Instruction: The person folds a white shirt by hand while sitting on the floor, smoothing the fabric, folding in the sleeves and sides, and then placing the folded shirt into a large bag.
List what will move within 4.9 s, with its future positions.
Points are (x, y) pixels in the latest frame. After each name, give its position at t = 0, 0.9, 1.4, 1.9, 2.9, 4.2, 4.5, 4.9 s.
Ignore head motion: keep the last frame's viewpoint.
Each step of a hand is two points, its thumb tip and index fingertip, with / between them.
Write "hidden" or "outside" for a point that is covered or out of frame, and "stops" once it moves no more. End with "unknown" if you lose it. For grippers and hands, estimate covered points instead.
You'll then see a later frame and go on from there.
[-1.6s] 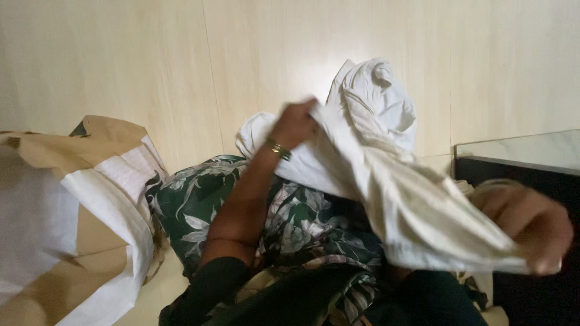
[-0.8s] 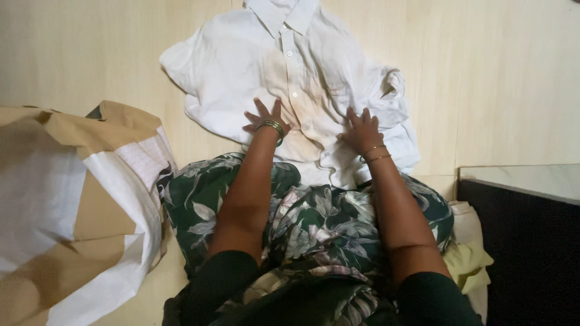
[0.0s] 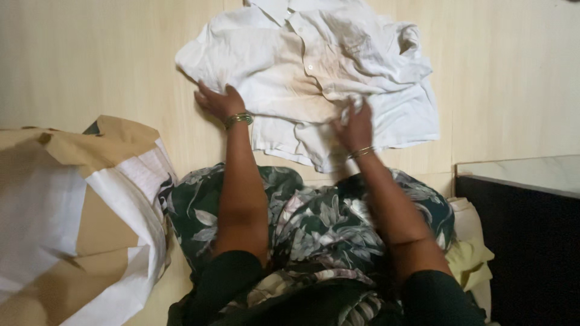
white collared shirt: (313, 80) (324, 90) (290, 135) (322, 103) (298, 84) (310, 89) (297, 86) (302, 78)
left hand: (228, 87)/(202, 82) (219, 89)/(228, 86) (170, 130)/(169, 117) (260, 44)/(236, 17) (223, 108)/(216, 94) (186, 49)/(180, 50) unknown
right hand: (335, 120)/(350, 95) (379, 144)/(388, 130) (510, 152)/(512, 143) (439, 93)/(459, 75) (370, 120)/(382, 107) (397, 138)/(403, 138) (386, 122)/(403, 112) (365, 86)/(369, 80)

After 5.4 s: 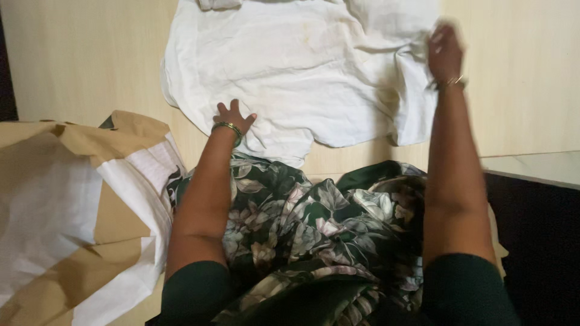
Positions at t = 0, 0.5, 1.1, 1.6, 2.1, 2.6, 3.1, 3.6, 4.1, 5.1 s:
white collared shirt: (304, 71) (301, 73) (300, 75) (301, 77) (298, 78) (298, 76) (298, 77) (295, 76) (298, 75) (297, 81)
left hand: (256, 116)/(235, 100) (240, 111)/(216, 87) (290, 144)/(297, 112) (285, 169)/(289, 133) (296, 136)/(285, 104) (294, 144)/(278, 106) stops
right hand: (427, 36)/(438, 27) (408, 99)/(427, 83) (340, 107)/(344, 85) (426, 84)/(450, 77) (377, 82)/(385, 66) (437, 84)/(441, 82) (458, 89)/(460, 87) (319, 96)/(321, 74) (411, 69)/(426, 51) (446, 103)/(456, 105)

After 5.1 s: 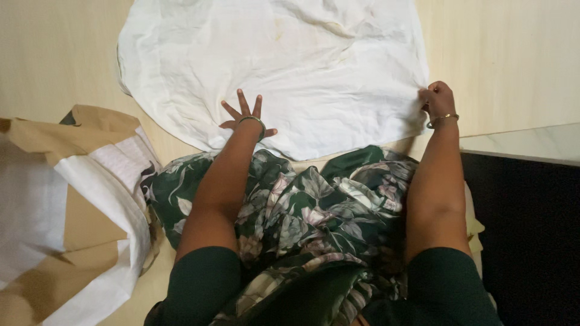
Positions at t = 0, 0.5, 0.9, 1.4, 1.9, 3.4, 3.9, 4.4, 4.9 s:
white collared shirt: (276, 71) (277, 70) (277, 62) (284, 56) (286, 62) (294, 57) (293, 68) (292, 64) (296, 69)
left hand: (278, 133)/(258, 95) (279, 133)/(260, 94) (275, 127)/(254, 83) (263, 113)/(251, 59) (232, 81)/(213, 63) (202, 91)/(179, 70) (244, 114)/(231, 125) (267, 111)/(258, 111) (263, 112)/(258, 108)
right hand: (420, 88)/(429, 90) (440, 97)/(453, 88) (312, 85)/(311, 65) (355, 31)/(365, 11) (376, 60)/(390, 46) (352, 85)/(365, 69) (329, 105)/(337, 95) (274, 146)/(274, 123) (271, 148)/(274, 121)

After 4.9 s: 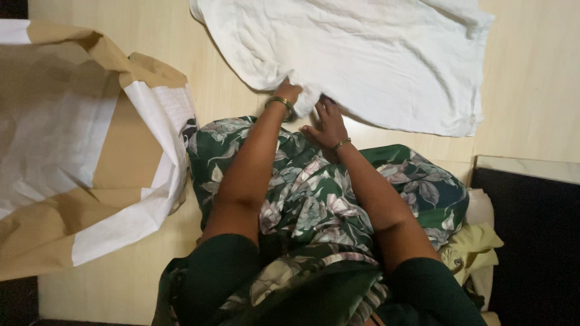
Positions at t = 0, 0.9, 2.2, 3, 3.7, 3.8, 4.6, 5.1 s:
white collared shirt: (349, 50) (343, 53) (338, 54) stops
left hand: (303, 89)/(298, 83) (267, 75)/(241, 71) (298, 51)/(288, 26) (263, 75)/(260, 67) (243, 64)/(240, 62) (242, 63)/(239, 62) (238, 49)/(229, 44) (230, 56)/(229, 52)
right hand: (306, 127)/(315, 100) (335, 110)/(336, 113) (384, 159)/(383, 150) (458, 103)/(457, 87) (507, 85)/(523, 76) (499, 83)/(515, 74) (482, 96)/(501, 83) (503, 96)/(505, 91)

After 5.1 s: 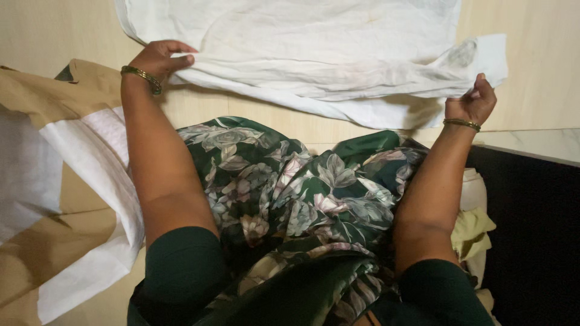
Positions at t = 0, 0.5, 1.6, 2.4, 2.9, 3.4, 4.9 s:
white collared shirt: (306, 47) (298, 48) (301, 49) (305, 35) (303, 33) (302, 33) (300, 22)
left hand: (191, 60)/(189, 55) (180, 38)/(179, 38) (260, 119)/(260, 109) (284, 82)/(275, 50) (285, 81)/(275, 49) (284, 80)/(273, 47) (282, 63)/(271, 28)
right hand: (487, 77)/(489, 70) (445, 76)/(446, 76) (452, 73)/(474, 75) (384, 59)/(404, 40) (398, 57)/(418, 42) (349, 66)/(363, 43) (359, 39)/(375, 15)

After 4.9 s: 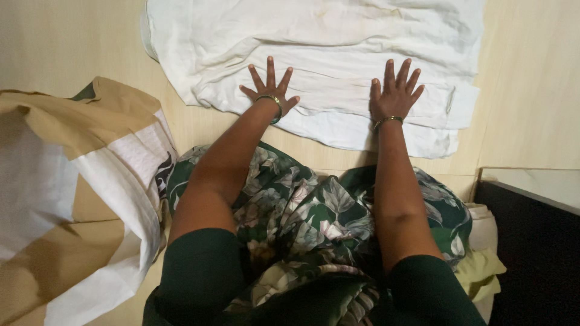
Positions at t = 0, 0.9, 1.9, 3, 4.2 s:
white collared shirt: (319, 63) (318, 67) (325, 93) (324, 78) (324, 70)
left hand: (299, 99)/(291, 67) (303, 99)/(293, 69) (255, 141)/(256, 120) (253, 100)/(248, 96) (292, 107)/(293, 84)
right hand: (375, 81)/(390, 61) (384, 88)/(400, 69) (457, 150)/(457, 153) (486, 100)/(505, 96) (427, 85)/(448, 70)

